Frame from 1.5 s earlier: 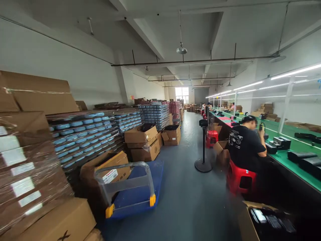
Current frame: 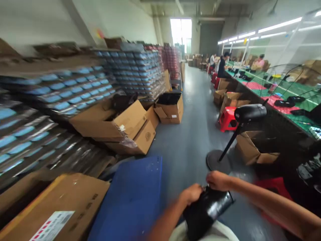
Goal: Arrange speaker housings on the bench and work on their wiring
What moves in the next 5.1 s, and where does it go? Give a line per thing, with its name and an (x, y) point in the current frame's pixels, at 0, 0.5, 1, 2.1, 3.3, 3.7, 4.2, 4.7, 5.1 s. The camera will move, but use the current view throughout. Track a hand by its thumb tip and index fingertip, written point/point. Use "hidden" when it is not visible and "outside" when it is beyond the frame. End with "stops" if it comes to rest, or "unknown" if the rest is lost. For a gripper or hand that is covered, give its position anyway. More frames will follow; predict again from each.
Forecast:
black speaker housing: (207, 209) (188, 145) (190, 111) (204, 87) (228, 84) (239, 86) (250, 89) (253, 87) (267, 85)
left hand: (208, 189)/(207, 191) (191, 135)/(191, 140) (192, 106)/(191, 109) (206, 85)/(205, 87) (231, 83)/(230, 85) (241, 85)/(240, 87) (253, 86)/(250, 90) (256, 84)/(254, 88) (269, 83)/(267, 85)
right hand: (206, 189)/(208, 188) (191, 137)/(193, 136) (191, 108)/(194, 108) (211, 85)/(211, 87) (230, 84)/(230, 84) (240, 86)/(240, 86) (250, 90)/(250, 90) (254, 88)/(253, 88) (267, 85)/(266, 86)

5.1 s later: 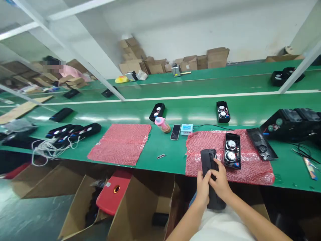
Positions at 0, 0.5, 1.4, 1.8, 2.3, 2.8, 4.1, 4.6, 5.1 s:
black speaker housing: (213, 178) (200, 152) (202, 148) (199, 151) (201, 151) (203, 152) stops
left hand: (211, 173)/(208, 175) (196, 145)/(196, 150) (199, 144)/(197, 150) (197, 146)/(196, 148) (201, 148)/(196, 150) (204, 153)/(201, 152) (203, 161)/(202, 154) (203, 157)/(201, 154) (203, 155)/(200, 154)
right hand: (210, 175)/(207, 175) (199, 150)/(197, 149) (202, 149)/(201, 151) (204, 162)/(203, 164) (217, 164)/(216, 167) (247, 189)/(251, 194) (202, 152)/(204, 156) (201, 151)/(204, 155) (206, 150)/(207, 150)

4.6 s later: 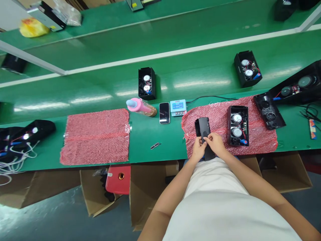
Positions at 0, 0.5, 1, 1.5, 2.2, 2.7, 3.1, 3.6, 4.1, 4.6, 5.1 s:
black speaker housing: (205, 138) (204, 138) (204, 138) (203, 139) (203, 138) (203, 140) (204, 140) (210, 132) (202, 137) (194, 144) (167, 144)
black speaker housing: (248, 68) (248, 68) (248, 68) (248, 68) (248, 68) (248, 68) (248, 68) (290, 42) (266, 58) (215, 118) (208, 124)
left hand: (208, 142)/(204, 138) (207, 141)/(203, 139) (207, 139)/(201, 138) (207, 140)/(200, 136) (206, 134)/(200, 134) (202, 131)/(200, 134) (204, 129)/(202, 133) (210, 125)/(204, 126) (197, 128)/(197, 129) (191, 138)/(192, 137) (164, 137)/(166, 136)
right hand: (204, 136)/(208, 140) (209, 132)/(210, 132) (207, 135)/(207, 133) (206, 135)/(206, 134) (206, 136)/(206, 133) (205, 135)/(206, 133) (214, 135)/(214, 135) (259, 71)/(262, 69) (251, 70)/(250, 75) (212, 125)/(215, 129) (202, 130)/(207, 131)

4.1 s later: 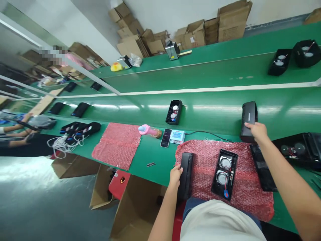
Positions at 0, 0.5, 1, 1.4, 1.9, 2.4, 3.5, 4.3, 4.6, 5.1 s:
black speaker housing: (186, 175) (176, 181) (156, 171) (154, 170) (153, 171) (154, 172) (160, 171) (244, 225) (304, 237) (268, 217)
black speaker housing: (249, 122) (198, 162) (196, 164) (201, 161) stops
black speaker housing: (174, 112) (174, 112) (174, 112) (174, 114) (177, 113) (174, 159) (182, 171) (183, 168) stops
left hand: (184, 165)/(184, 165) (174, 174)/(177, 172) (155, 164)/(158, 163) (152, 165)/(156, 164) (152, 170)/(154, 164) (153, 171)/(156, 165) (161, 166)/(161, 166) (250, 227)/(240, 210) outside (266, 227)/(271, 228)
right hand: (242, 124)/(242, 128) (196, 167)/(199, 172) (188, 168)/(192, 170) (172, 123)/(174, 119) (168, 122)/(170, 120) (161, 182)/(167, 181) (177, 204)/(180, 199) outside outside outside

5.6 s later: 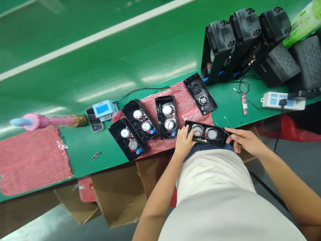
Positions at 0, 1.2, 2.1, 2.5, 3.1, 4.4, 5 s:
black tweezers: (229, 134) (228, 149) (217, 142) (214, 142) (217, 141) (210, 142) (213, 146)
left hand: (196, 141)/(193, 131) (200, 146)/(198, 134) (198, 143)/(196, 125) (198, 143)/(195, 126) (200, 143)/(197, 125) (202, 142)/(197, 126) (201, 142)/(197, 128)
right hand: (232, 137)/(224, 127) (220, 148)/(217, 149) (211, 146)/(209, 140) (210, 145)/(207, 140) (214, 143)/(212, 142) (207, 143)/(205, 141) (209, 147)/(207, 144)

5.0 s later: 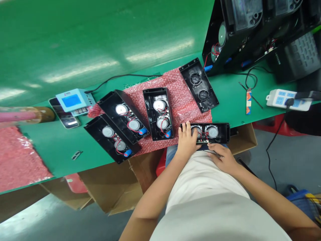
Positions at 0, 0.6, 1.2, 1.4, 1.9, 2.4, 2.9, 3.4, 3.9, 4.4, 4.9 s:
black tweezers: (214, 153) (211, 153) (211, 153) (212, 150) (214, 148) (214, 147) (218, 153) (229, 157) (224, 151) (224, 146) (229, 148)
left hand: (199, 144)/(195, 129) (198, 144)/(195, 129) (199, 145)/(196, 129) (199, 144)/(195, 129) (199, 144)/(195, 130) (199, 144)/(196, 130) (199, 145)/(196, 130) (202, 145)/(196, 130) (207, 143)/(197, 130) stops
right hand: (209, 154)/(208, 151) (207, 152)/(202, 152) (206, 153)/(204, 150) (205, 150)/(205, 152) (212, 147)/(208, 150) (209, 146)/(207, 151) (215, 152)/(210, 152) (224, 155)/(220, 157) (219, 150)/(216, 153) (220, 144)/(216, 149) (225, 146)/(220, 147)

